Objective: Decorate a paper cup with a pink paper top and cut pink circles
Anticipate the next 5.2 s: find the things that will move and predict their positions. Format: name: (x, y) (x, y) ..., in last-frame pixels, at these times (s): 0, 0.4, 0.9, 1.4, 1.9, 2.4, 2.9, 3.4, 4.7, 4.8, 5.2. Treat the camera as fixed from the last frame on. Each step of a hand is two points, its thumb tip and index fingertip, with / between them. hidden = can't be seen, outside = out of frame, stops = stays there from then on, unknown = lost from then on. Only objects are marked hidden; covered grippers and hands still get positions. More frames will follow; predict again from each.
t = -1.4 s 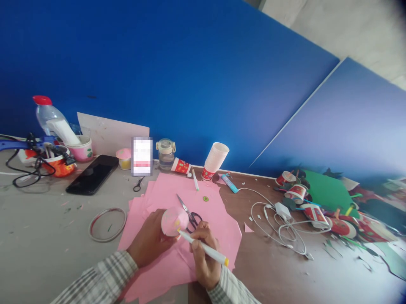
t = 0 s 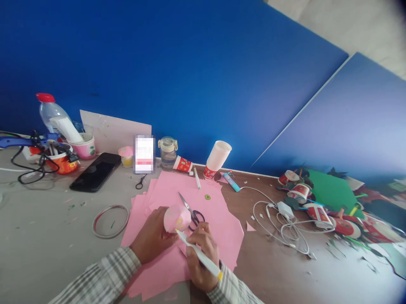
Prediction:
white marker with yellow end: (199, 254) (199, 254) (198, 253) (198, 254) (200, 253) (201, 252) (199, 253) (201, 254) (209, 237) (209, 234) (209, 230)
left hand: (175, 235)/(178, 216) (175, 234)/(179, 216) (176, 235)/(179, 213) (175, 235)/(179, 214) (174, 234)/(179, 215) (177, 235)/(179, 214) (176, 234)/(179, 215) (175, 234)/(179, 215) (175, 230)/(178, 207) stops
right hand: (190, 244)/(187, 245) (190, 244)/(187, 246) (189, 244)/(185, 245) (189, 244)/(186, 245) (190, 244)/(187, 245) (191, 243)/(188, 245) (190, 244)/(187, 245) (191, 245)/(188, 247) (203, 232)/(200, 217) (202, 228)/(198, 213) (202, 225)/(199, 211)

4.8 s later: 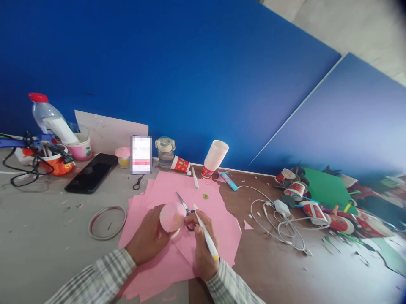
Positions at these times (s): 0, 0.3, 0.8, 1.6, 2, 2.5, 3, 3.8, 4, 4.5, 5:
white marker with yellow end: (206, 233) (207, 229) (207, 226) (204, 243) (200, 241) (198, 245) (196, 245) (197, 246) (200, 243) (201, 242) (196, 246)
right hand: (199, 228)/(196, 213) (199, 224)/(196, 211) (203, 222)/(200, 208) (196, 236)/(191, 236) (193, 235)/(188, 234) (189, 239)/(184, 237) (188, 240)/(183, 239) (191, 239)/(186, 237) (191, 238)/(187, 237) (193, 237)/(188, 236) (189, 241)/(184, 240)

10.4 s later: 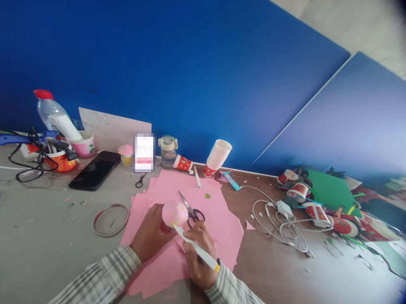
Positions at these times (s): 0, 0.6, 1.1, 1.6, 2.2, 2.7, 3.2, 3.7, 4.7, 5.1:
white marker with yellow end: (196, 247) (196, 246) (197, 247) (195, 246) (197, 247) (199, 244) (203, 239) (201, 238) stops
right hand: (189, 239)/(184, 238) (189, 240)/(184, 237) (188, 240)/(184, 239) (188, 240)/(183, 238) (189, 240)/(184, 239) (192, 237)/(187, 235) (195, 233)/(190, 231) stops

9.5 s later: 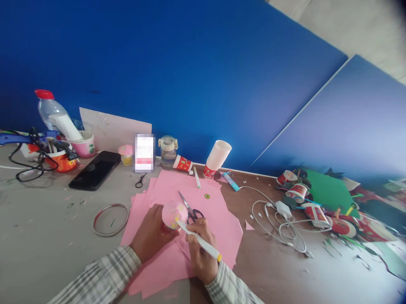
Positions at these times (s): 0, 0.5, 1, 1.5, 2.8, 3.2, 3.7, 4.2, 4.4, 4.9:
white marker with yellow end: (199, 239) (199, 238) (200, 237) (199, 238) (201, 236) (199, 237) (202, 236) (201, 237) (200, 237) (207, 237)
right hand: (192, 234)/(186, 232) (190, 234)/(185, 230) (192, 232)/(187, 230) (191, 231)/(186, 228) (193, 231)/(188, 228) (192, 231)/(187, 228) (194, 230)/(188, 228) (193, 231)/(188, 229) (193, 231)/(188, 229) (198, 232)/(192, 224)

